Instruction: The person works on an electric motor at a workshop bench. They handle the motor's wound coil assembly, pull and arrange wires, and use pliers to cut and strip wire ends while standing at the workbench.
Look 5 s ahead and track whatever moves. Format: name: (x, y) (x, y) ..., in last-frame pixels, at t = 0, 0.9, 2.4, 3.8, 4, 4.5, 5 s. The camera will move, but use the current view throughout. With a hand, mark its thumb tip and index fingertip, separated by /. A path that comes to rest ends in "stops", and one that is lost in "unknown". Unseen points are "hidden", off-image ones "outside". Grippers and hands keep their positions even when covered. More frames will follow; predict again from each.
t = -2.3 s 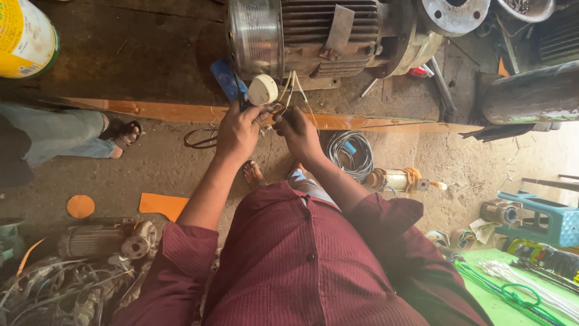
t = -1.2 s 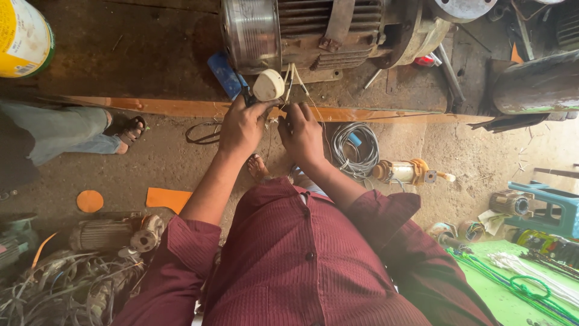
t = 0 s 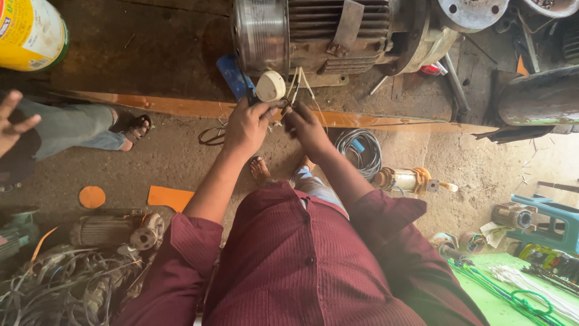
two-wire power cord with round white plug: (269, 98) (151, 222) (372, 181) (333, 207) (332, 207) (342, 178) (371, 178)
left hand: (273, 110)/(276, 98) (162, 226)/(172, 212) (279, 115)/(287, 120) (287, 179)/(291, 180) (245, 195)/(245, 197) (181, 208)/(180, 209) (277, 132)/(262, 121)
right hand: (289, 110)/(288, 110) (312, 213)/(297, 189) (427, 198)/(424, 185) (376, 231)/(373, 221) (419, 218)/(421, 208) (563, 162)/(560, 167) (578, 191)/(578, 190)

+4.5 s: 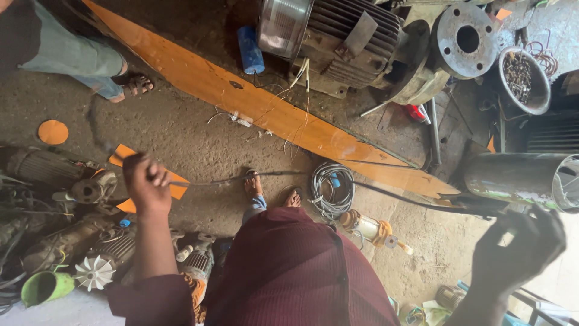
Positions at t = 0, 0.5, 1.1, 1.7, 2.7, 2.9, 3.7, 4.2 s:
two-wire power cord with round white plug: (312, 175) (338, 186) (352, 181) (376, 175) (413, 132) (418, 142) (387, 152) (366, 192)
left hand: (148, 153)/(146, 155) (268, 116)/(259, 101) (247, 108)/(240, 88) (260, 174)/(265, 156) (317, 200)/(312, 205) (343, 174)/(340, 190) (382, 174)/(380, 167) (287, 183)/(299, 194)
right hand: (506, 223)/(502, 225) (512, 254)/(513, 252) (501, 245)/(501, 246) outside outside (537, 8)/outside (405, 157)/(384, 155) (461, 182)/(450, 163)

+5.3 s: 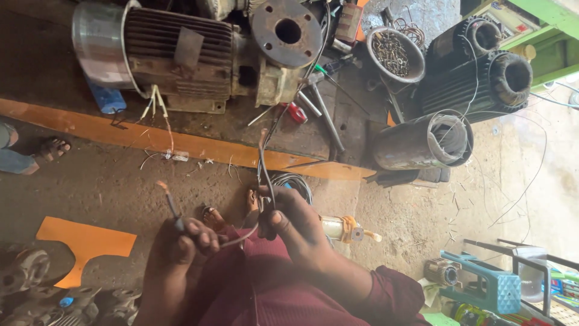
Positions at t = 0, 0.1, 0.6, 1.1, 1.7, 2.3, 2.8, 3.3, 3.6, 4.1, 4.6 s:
two-wire power cord with round white plug: (260, 213) (264, 206) (261, 194) (255, 192) (255, 189) (264, 165) (275, 159) (270, 159) (268, 157) (279, 149) (287, 139)
left hand: (183, 243)/(195, 233) (180, 240)/(190, 231) (158, 233)/(163, 225) (138, 248)/(145, 243) (141, 241)/(140, 230) (169, 234)/(177, 225) (213, 202)/(224, 199) (204, 199)/(213, 195) (199, 196)/(206, 194) (201, 187)/(202, 187) (223, 186)/(225, 187)
right hand: (276, 217)/(264, 195) (282, 209)/(272, 188) (326, 149)/(313, 133) (301, 154)/(285, 139) (298, 157)/(282, 141) (330, 154)/(317, 137) (291, 160)/(284, 142) (297, 154)/(290, 134) (324, 144)/(315, 127) (342, 150)/(334, 134) (330, 154)/(323, 138)

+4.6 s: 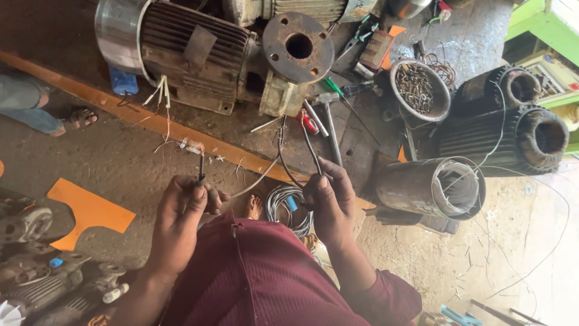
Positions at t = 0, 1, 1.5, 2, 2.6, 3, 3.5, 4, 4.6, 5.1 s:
two-wire power cord with round white plug: (280, 157) (251, 174) (249, 179) (264, 148) (272, 173) (270, 180) (258, 151) (271, 156) (243, 146) (232, 162)
left hand: (202, 191)/(205, 193) (229, 187)/(234, 176) (237, 176)/(254, 168) (160, 188)/(172, 190) (235, 186)/(251, 182) (253, 193)/(267, 185) (165, 193)/(172, 195) (217, 187)/(227, 190) (150, 143)/(161, 142) (211, 159)/(213, 154)
right hand: (322, 182)/(320, 163) (235, 202)/(234, 185) (233, 209)/(232, 192) (430, 159)/(406, 161) (245, 210)/(244, 198) (246, 221)/(244, 211) (475, 202)/(478, 200) (379, 192)/(374, 173) (284, 180)/(282, 164) (231, 145)/(226, 128)

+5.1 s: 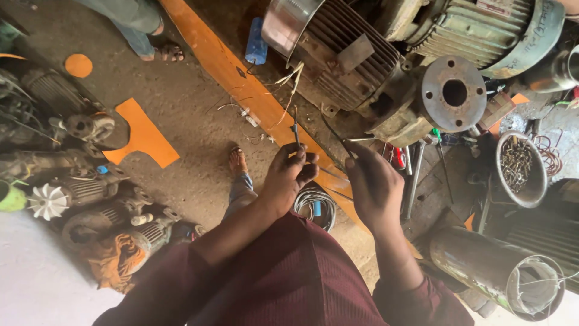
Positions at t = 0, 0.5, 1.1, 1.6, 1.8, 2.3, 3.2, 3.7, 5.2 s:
two-wire power cord with round white plug: (330, 170) (316, 156) (352, 164) (354, 165) stops
left hand: (302, 154)/(304, 150) (308, 147)/(309, 141) (308, 147)/(308, 138) (307, 154)/(302, 131) (303, 152)/(301, 130) (298, 145)/(300, 129) (305, 145)/(306, 131) (304, 143)/(304, 132) (305, 150)/(305, 138)
right hand: (351, 162)/(353, 144) (316, 135)/(315, 121) (286, 119)/(285, 106) (284, 124)/(284, 108) (284, 124)/(284, 109) (282, 125)/(283, 110) (285, 121)/(284, 106) (283, 120)/(284, 106) (288, 120)/(286, 101)

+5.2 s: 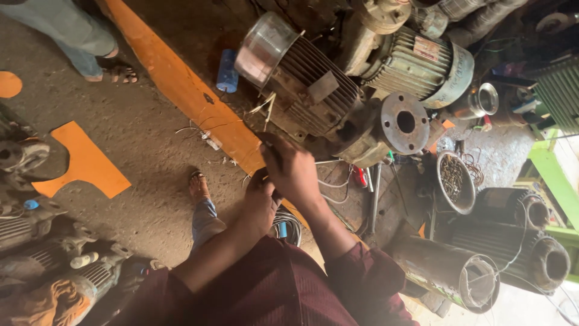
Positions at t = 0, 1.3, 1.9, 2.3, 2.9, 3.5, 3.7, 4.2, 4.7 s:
two-wire power cord with round white plug: (327, 186) (327, 142) (334, 161) (328, 168) (332, 152) (339, 139) (339, 139) (340, 140) (332, 165)
left hand: (276, 174)/(276, 163) (304, 92)/(304, 87) (304, 148)/(313, 147) (287, 151)/(293, 146) (294, 124)/(300, 120) (302, 108)/(309, 103) (302, 108)/(310, 104) (301, 110)/(309, 104) (294, 153)/(298, 150)
right hand: (264, 148)/(262, 130) (324, 69)/(322, 59) (330, 69)/(327, 59) (330, 70)/(327, 60) stops

